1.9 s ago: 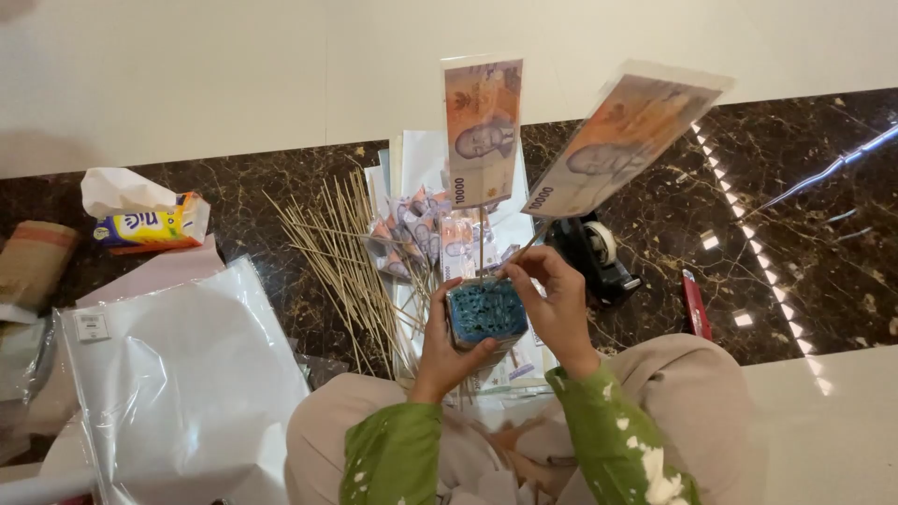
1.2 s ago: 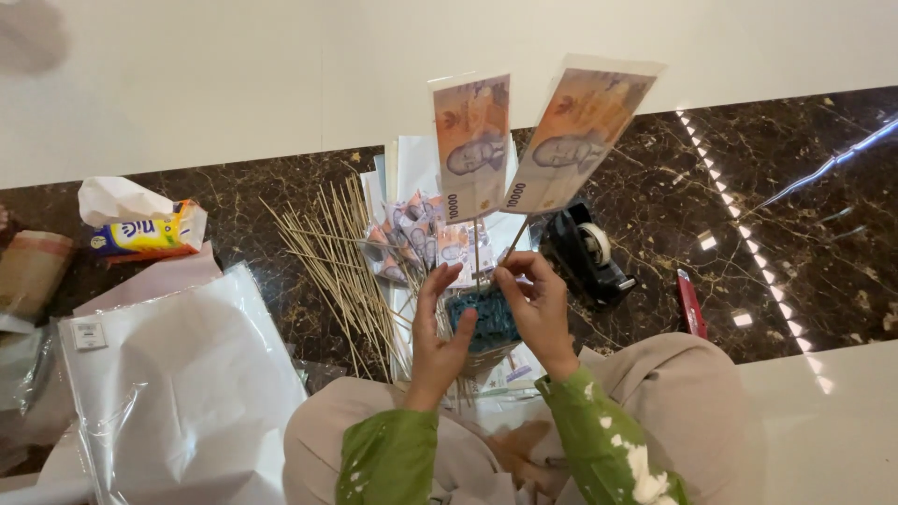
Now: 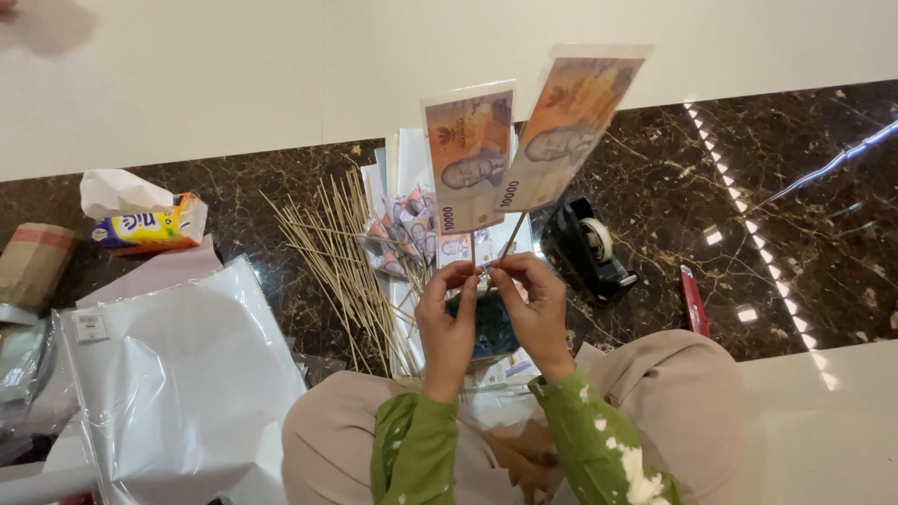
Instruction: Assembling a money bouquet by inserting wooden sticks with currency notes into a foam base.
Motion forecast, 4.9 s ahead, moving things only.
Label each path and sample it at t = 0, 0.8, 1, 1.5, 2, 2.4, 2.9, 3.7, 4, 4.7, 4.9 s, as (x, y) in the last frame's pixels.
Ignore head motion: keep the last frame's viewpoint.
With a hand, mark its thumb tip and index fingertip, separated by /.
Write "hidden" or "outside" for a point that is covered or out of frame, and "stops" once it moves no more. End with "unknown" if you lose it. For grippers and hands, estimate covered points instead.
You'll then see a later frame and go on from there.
sleeved 10000 banknote on a stick: (568, 132) (565, 152) (560, 156) (536, 173) (536, 166) (533, 165) (537, 167) stops
right hand: (493, 269)/(492, 266) (490, 280)/(491, 281) (488, 282)/(490, 285) (484, 293)/(488, 295) (487, 289)/(485, 292) (486, 288)/(484, 291) (485, 289)/(484, 291) (489, 288)/(484, 284) (489, 288)/(487, 286) stops

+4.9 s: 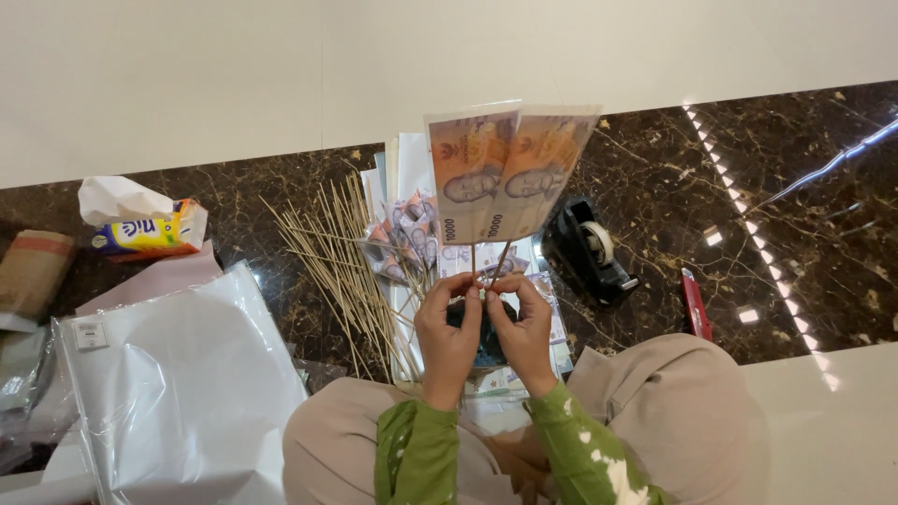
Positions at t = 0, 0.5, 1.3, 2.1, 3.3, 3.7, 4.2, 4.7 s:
blue-green floral foam block: (484, 334) (484, 334) (411, 336) (408, 341) (470, 338) stops
sleeved 10000 banknote on a stick: (470, 174) (471, 175) (249, 206) (268, 194) (402, 188) (406, 189) (411, 191) (416, 192)
sleeved 10000 banknote on a stick: (539, 174) (537, 175) (304, 186) (326, 176) (468, 172) (472, 174) (477, 176) (483, 178)
sleeved 10000 banknote on a stick: hidden hidden (461, 244) (468, 231) (735, 184) (724, 176) (703, 173) (680, 176)
left hand: (473, 289)/(480, 277) (471, 289)/(474, 267) (439, 357)/(389, 295) (380, 353)/(383, 293) (452, 330)/(460, 302) (455, 331)/(461, 301) stops
right hand: (487, 293)/(489, 292) (507, 289)/(497, 274) (438, 378)/(436, 293) (464, 298)/(465, 300) (569, 272)/(570, 267) (560, 274)/(560, 268) (547, 275)/(549, 269) (540, 275)/(541, 271)

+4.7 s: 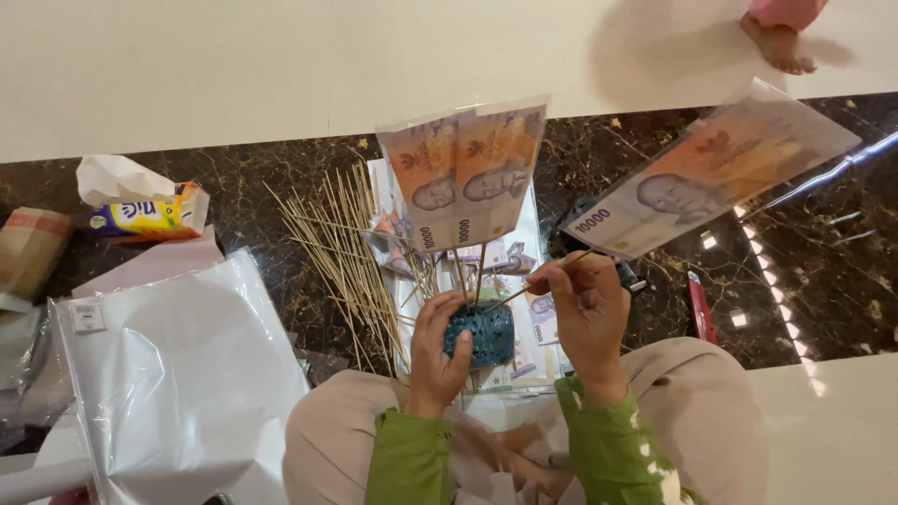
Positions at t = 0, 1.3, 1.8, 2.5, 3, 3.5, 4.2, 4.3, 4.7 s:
blue-green floral foam block: (480, 335) (486, 338) (487, 337) (496, 336) (498, 335) (499, 336) (508, 339) stops
sleeved 10000 banknote on a stick: (427, 184) (461, 176) (475, 181) (470, 187) (473, 189) (475, 192) (506, 193) (503, 193) (498, 196)
sleeved 10000 banknote on a stick: (495, 173) (530, 173) (565, 180) (735, 140) (778, 182) (784, 196) (793, 194) (792, 194) (790, 211)
sleeved 10000 banknote on a stick: (704, 175) (431, 294) (447, 274) (623, 310) (678, 324) (672, 335) (703, 326) (709, 328) (701, 348)
left hand: (467, 329)/(469, 302) (473, 325)/(477, 301) (470, 330)/(471, 324) (482, 319)/(487, 303) (494, 323)/(485, 292) (494, 321)/(489, 298) (531, 364)/(496, 291) (516, 341)/(494, 296) (506, 325)/(492, 295)
right hand: (553, 271)/(554, 267) (491, 301)/(487, 278) (496, 291)/(496, 295) (545, 264)/(541, 277) (593, 265)/(576, 278) (590, 271)/(574, 279) (610, 268)/(591, 277) (607, 269)/(588, 276) (604, 273)/(584, 282)

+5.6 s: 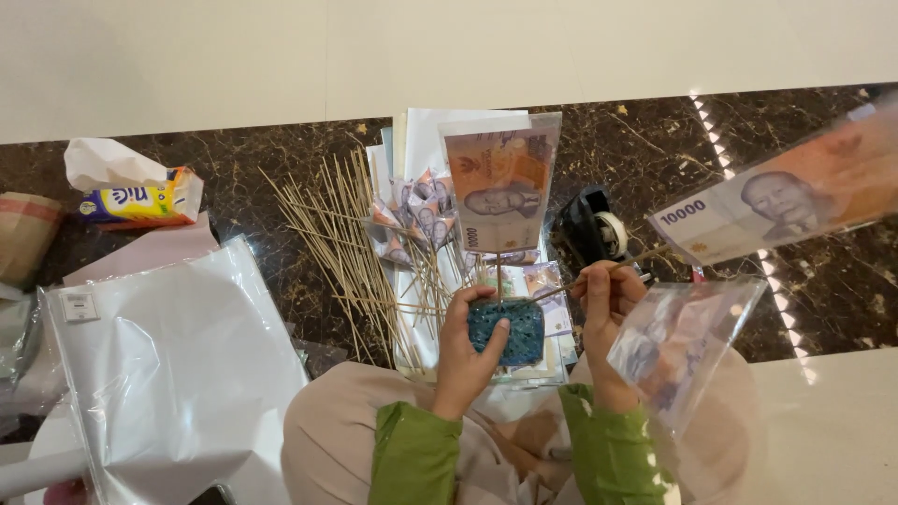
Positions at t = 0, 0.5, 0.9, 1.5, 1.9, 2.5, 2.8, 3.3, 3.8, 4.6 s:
blue-green floral foam block: (507, 332) (507, 331) (510, 335) (505, 329) (517, 326) (513, 343) (494, 319) (509, 318) (531, 342) (517, 341)
sleeved 10000 banknote on a stick: (500, 188) (496, 184) (514, 186) (502, 177) (520, 171) (837, 163) (817, 192) (594, 206) (590, 191) (773, 154)
sleeved 10000 banknote on a stick: (793, 194) (752, 201) (780, 206) (550, 154) (636, 152) (809, 148) (777, 172) hidden hidden (708, 145)
sleeved 10000 banknote on a stick: (683, 344) (587, 365) (642, 362) (704, 202) (501, 95) (764, 111) (730, 153) (549, 179) (594, 144) (716, 46)
left hand: (505, 318)/(495, 290) (504, 318)/(494, 291) (509, 320)/(501, 299) (491, 312)/(493, 286) (507, 312)/(507, 285) (504, 323)/(509, 301) (467, 314)/(469, 286) (488, 333)/(482, 297) (529, 387)/(515, 298) (523, 384)/(500, 304)
right hand: (602, 268)/(584, 279) (569, 271)/(556, 286) (585, 277)/(574, 283) (573, 283)/(559, 278) (512, 292)/(516, 272) (663, 281)/(667, 278) (654, 304)/(660, 305) (559, 326)/(560, 322) (574, 312)/(572, 307) (594, 273)/(602, 270)

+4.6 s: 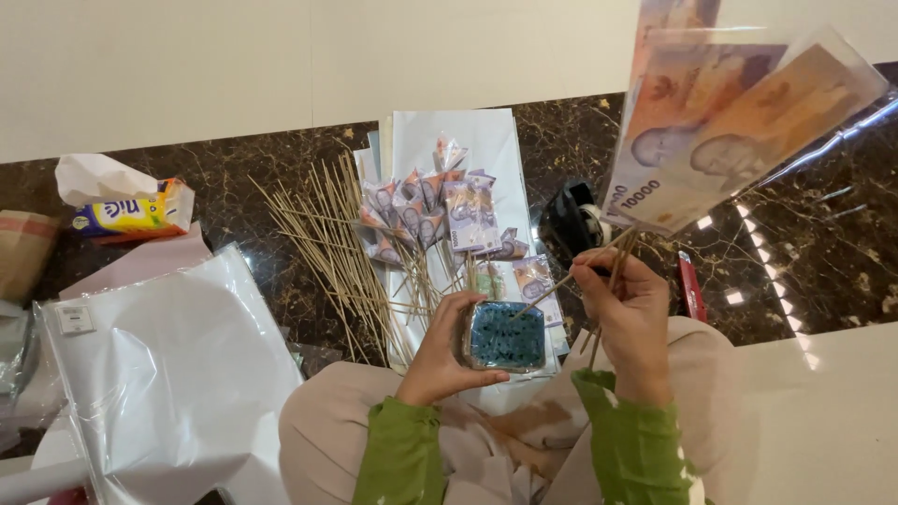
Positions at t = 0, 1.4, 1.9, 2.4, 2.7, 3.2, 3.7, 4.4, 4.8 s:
blue-green floral foam block: (505, 337) (499, 326) (496, 326) (482, 310) (476, 307) (467, 308) (475, 310) stops
sleeved 10000 banknote on a stick: (744, 140) (575, 163) (561, 165) (476, 126) (458, 124) (416, 131) (440, 132) (454, 135) (457, 135)
sleeved 10000 banknote on a stick: (681, 133) (507, 149) (502, 137) (653, 162) (605, 175) (511, 236) (682, 170) (746, 122) (728, 123)
sleeved 10000 banknote on a stick: (673, 35) (502, 64) (505, 65) (609, 115) (593, 115) (474, 238) stops
left hand: (512, 379)/(487, 300) (506, 367)/(475, 292) (498, 324)/(494, 288) (469, 298)/(475, 274) (457, 293)/(468, 271) (445, 294)/(457, 274) (454, 297)/(466, 276) stops
right hand: (577, 266)/(584, 262) (515, 280)/(519, 272) (509, 281)/(510, 270) (583, 252)/(553, 245) (572, 260)/(562, 259) (521, 284)/(523, 278) (605, 263)/(597, 253) (595, 229)/(587, 219) (580, 233)/(573, 223)

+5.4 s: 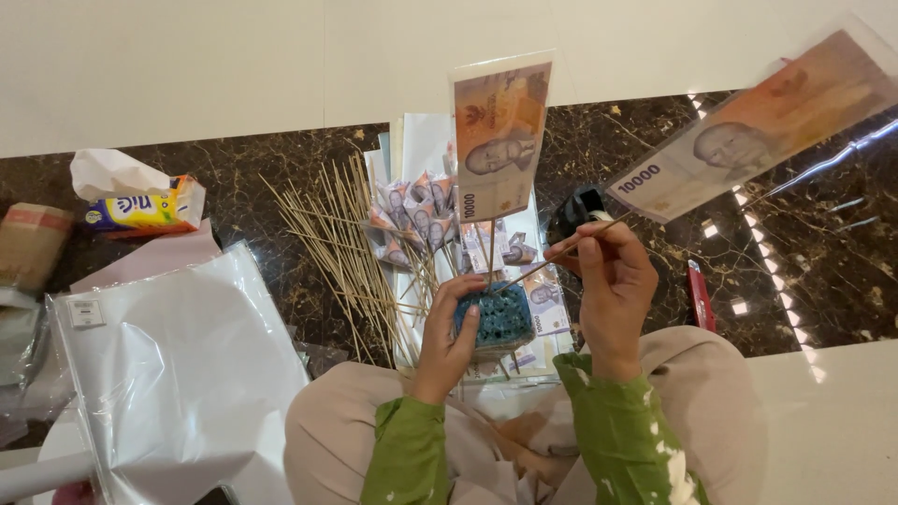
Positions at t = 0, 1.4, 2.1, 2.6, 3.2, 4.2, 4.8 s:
sleeved 10000 banknote on a stick: (500, 140) (503, 141) (498, 140) (497, 139) (496, 138) (503, 164) (500, 165)
sleeved 10000 banknote on a stick: (751, 129) (766, 132) (761, 131) (742, 130) (723, 141) (654, 182) (617, 180)
left hand: (474, 302)/(487, 282) (473, 303)/(489, 283) (473, 302)/(488, 282) (471, 302)/(487, 281) (480, 301)/(488, 284) (493, 293)/(490, 292) (489, 294)/(488, 293)
right hand: (591, 240)/(581, 232) (603, 238)/(593, 228) (604, 236)/(595, 227) (593, 238)/(585, 230) (574, 246)/(566, 237) (542, 268)/(534, 261) (527, 268)/(518, 264)

